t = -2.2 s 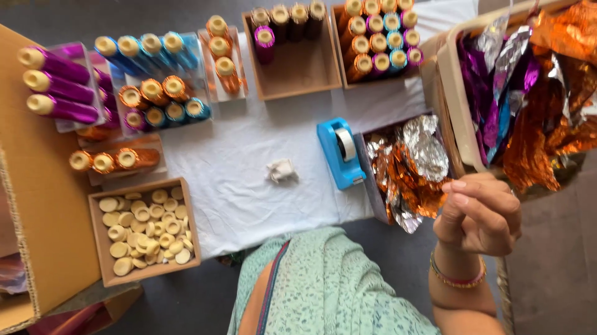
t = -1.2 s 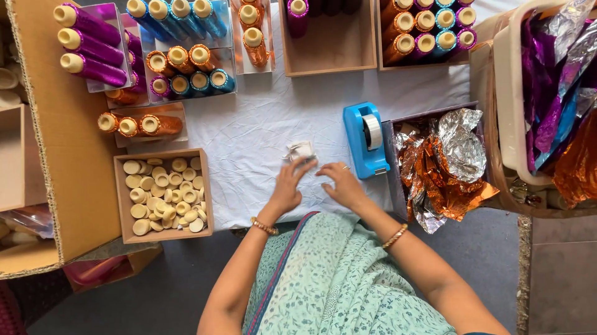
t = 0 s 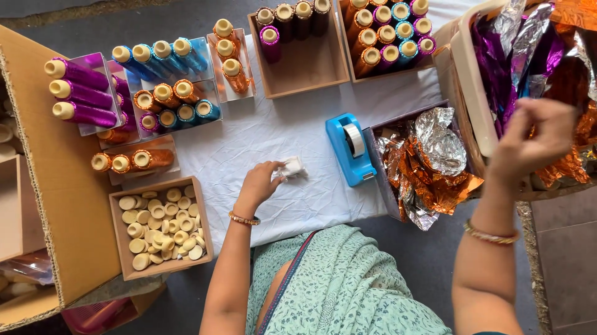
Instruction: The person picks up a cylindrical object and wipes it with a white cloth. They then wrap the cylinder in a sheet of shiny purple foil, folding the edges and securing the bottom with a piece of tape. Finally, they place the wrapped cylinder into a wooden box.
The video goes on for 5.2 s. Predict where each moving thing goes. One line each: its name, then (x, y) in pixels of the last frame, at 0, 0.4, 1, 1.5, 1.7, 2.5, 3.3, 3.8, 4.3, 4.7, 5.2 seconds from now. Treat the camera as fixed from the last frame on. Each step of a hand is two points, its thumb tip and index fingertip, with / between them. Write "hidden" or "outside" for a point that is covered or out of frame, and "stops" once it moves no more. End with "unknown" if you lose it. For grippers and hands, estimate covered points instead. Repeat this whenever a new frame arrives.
small white cloth: (290, 168) (291, 165) hidden hidden hidden hidden hidden hidden hidden (279, 186) (287, 169)
cream cylindrical tube: hidden hidden outside outside outside outside outside outside (52, 150) (265, 153) (270, 157)
empty square wooden box: (9, 208) (9, 208) (9, 208) (9, 208) (2, 221) outside outside stops
left hand: (285, 182)/(285, 167) (292, 184)/(289, 156) (131, 216)/(117, 188) (48, 205)/(24, 199) (57, 206)/(49, 203) (12, 263)/outside (44, 152)/(28, 125) (5, 155)/outside (52, 163)/(47, 159) (267, 161)/(255, 157) (278, 170)/(264, 153)
right hand: (528, 100)/(521, 102) (395, 127)/(404, 107) (285, 196)/(277, 171) (287, 203)/(279, 164) (286, 205)/(280, 164) (287, 203)/(282, 159) (288, 211)/(284, 165) (287, 215)/(281, 168) (285, 210)/(279, 164) (304, 195)/(298, 180) (301, 174)/(295, 163)

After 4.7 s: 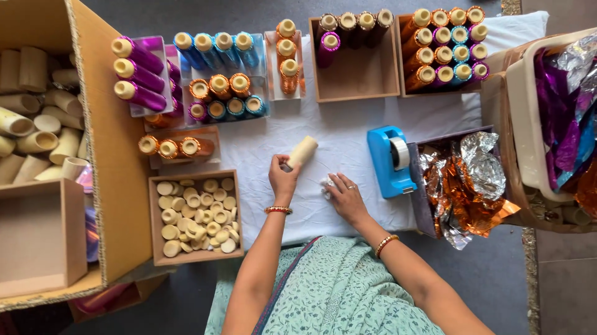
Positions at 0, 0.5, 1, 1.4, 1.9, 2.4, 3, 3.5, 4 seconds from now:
small white cloth: (326, 186) (330, 166) (320, 166) (312, 166) (303, 166) (297, 155) (301, 158) (294, 172) (315, 157)
cream cylindrical tube: (300, 154) (303, 158) (304, 154) (301, 165) (300, 172) (299, 169) (298, 168) (310, 162) (331, 150)
left hand: (299, 162)/(287, 157) (307, 171)/(296, 153) (304, 173)/(294, 164) (307, 173)/(295, 166) (301, 173)/(296, 166) (306, 181)/(296, 168) (297, 178)/(289, 171) (302, 182)/(289, 170) (317, 174)/(296, 151)
right hand: (330, 199)/(325, 184) (332, 178)/(327, 166) (300, 161)/(294, 149) (303, 159)/(295, 147) (299, 157)/(295, 149) (294, 156)/(291, 150) (298, 156)/(296, 149) (297, 176)/(290, 165) (314, 151)/(313, 144)

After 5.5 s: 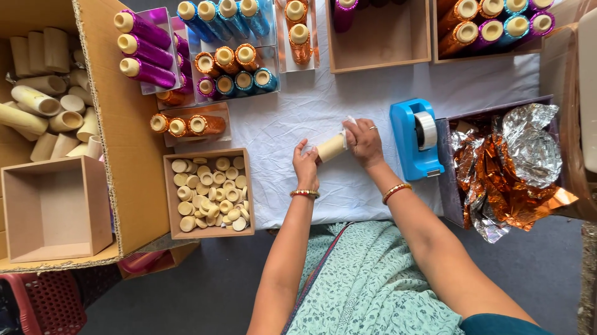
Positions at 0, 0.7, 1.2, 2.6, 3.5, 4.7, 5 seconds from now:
small white cloth: (348, 133) (336, 128) (335, 128) (336, 134) (312, 147) (309, 144) (329, 136)
right hand: (341, 137)/(337, 127) (330, 147)/(325, 131) (330, 144)/(324, 127) (329, 152)/(322, 138) (320, 163)/(315, 142) (322, 155)/(307, 142) (326, 146)/(318, 129)

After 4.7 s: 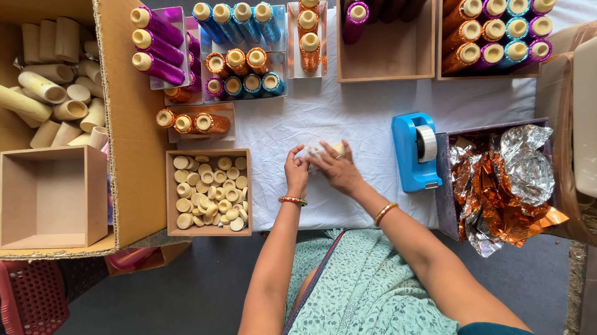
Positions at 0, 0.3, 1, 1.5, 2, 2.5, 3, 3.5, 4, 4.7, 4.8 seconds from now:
small white cloth: (310, 154) (330, 147) (311, 156) (349, 141) (315, 167) (305, 163) (306, 162) (301, 163) (288, 156) (301, 164) (297, 165)
cream cylindrical tube: (327, 154) (323, 155) (324, 159) (332, 157) (328, 154) (327, 167) (328, 172) (325, 177) (334, 166) (326, 180) (324, 181)
left hand: (309, 158)/(303, 145) (310, 158)/(302, 145) (312, 157)/(305, 146) (323, 164)/(316, 151) (308, 163)/(301, 155) (302, 155)/(304, 156) (307, 152)/(307, 147) (304, 150)/(304, 149) (280, 148)/(288, 146) (301, 160)/(302, 153) (302, 158)/(303, 152)
right hand: (322, 165)/(309, 152) (327, 156)/(320, 139) (323, 173)/(315, 157) (343, 151)/(347, 133) (337, 164)/(328, 143) (327, 182)/(324, 159) (327, 175)/(327, 159) (327, 175)/(322, 164) (331, 176)/(329, 158) (328, 182)/(326, 164) (326, 186)/(321, 168)

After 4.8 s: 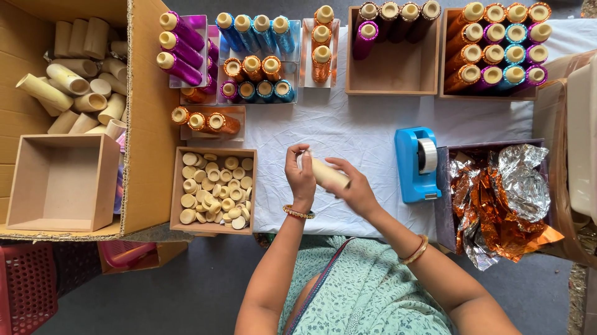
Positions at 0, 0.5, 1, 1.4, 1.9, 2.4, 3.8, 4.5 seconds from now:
small white cloth: (302, 159) (299, 156) (302, 156) (304, 156) (307, 154) (311, 156) (351, 164) (325, 166)
cream cylindrical tube: (327, 175) (323, 175) (326, 175) (328, 176) (330, 178) (331, 180) (344, 169) (350, 154)
left hand: (307, 153)/(309, 148) (306, 150)/(309, 146) (307, 148)/(311, 143) (310, 147)/(313, 143) (315, 148)/(319, 144) (319, 151)/(324, 149) (342, 179)/(349, 142) (333, 175)/(330, 172)
right hand: (328, 179)/(325, 163) (324, 189)/(324, 163) (324, 190)/(325, 159) (326, 189)/(328, 160) (333, 178)/(324, 166) (333, 179)/(326, 166) (352, 165)/(354, 164) (334, 168)/(347, 148)

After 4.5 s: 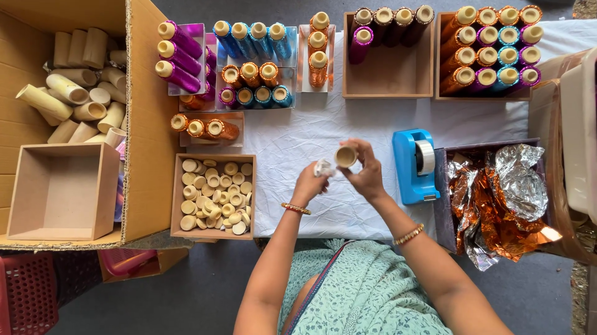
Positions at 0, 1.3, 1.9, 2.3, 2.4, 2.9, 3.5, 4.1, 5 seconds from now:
small white cloth: (324, 168) (319, 156) (308, 158) (304, 159) (301, 156) (302, 160) (302, 157) (324, 165) (318, 169)
cream cylindrical tube: (347, 156) (336, 172) (332, 179) (329, 180) (326, 180) (330, 180) (328, 180) (339, 187) (335, 188)
left hand: (332, 178)/(328, 175) (319, 154)/(322, 146) (317, 148)/(318, 145) (313, 150)/(314, 146) (310, 151)/(312, 146) (310, 151)/(312, 147) (310, 151)/(313, 145) (325, 171)/(323, 161) (313, 167)/(319, 155)
right hand: (332, 170)/(343, 150) (330, 182)/(332, 160) (333, 183)/(329, 167) (332, 184)/(326, 170) (326, 190)/(328, 165) (327, 190)/(329, 165) (327, 189)/(330, 164) (344, 175)/(328, 175) (331, 200)/(331, 170)

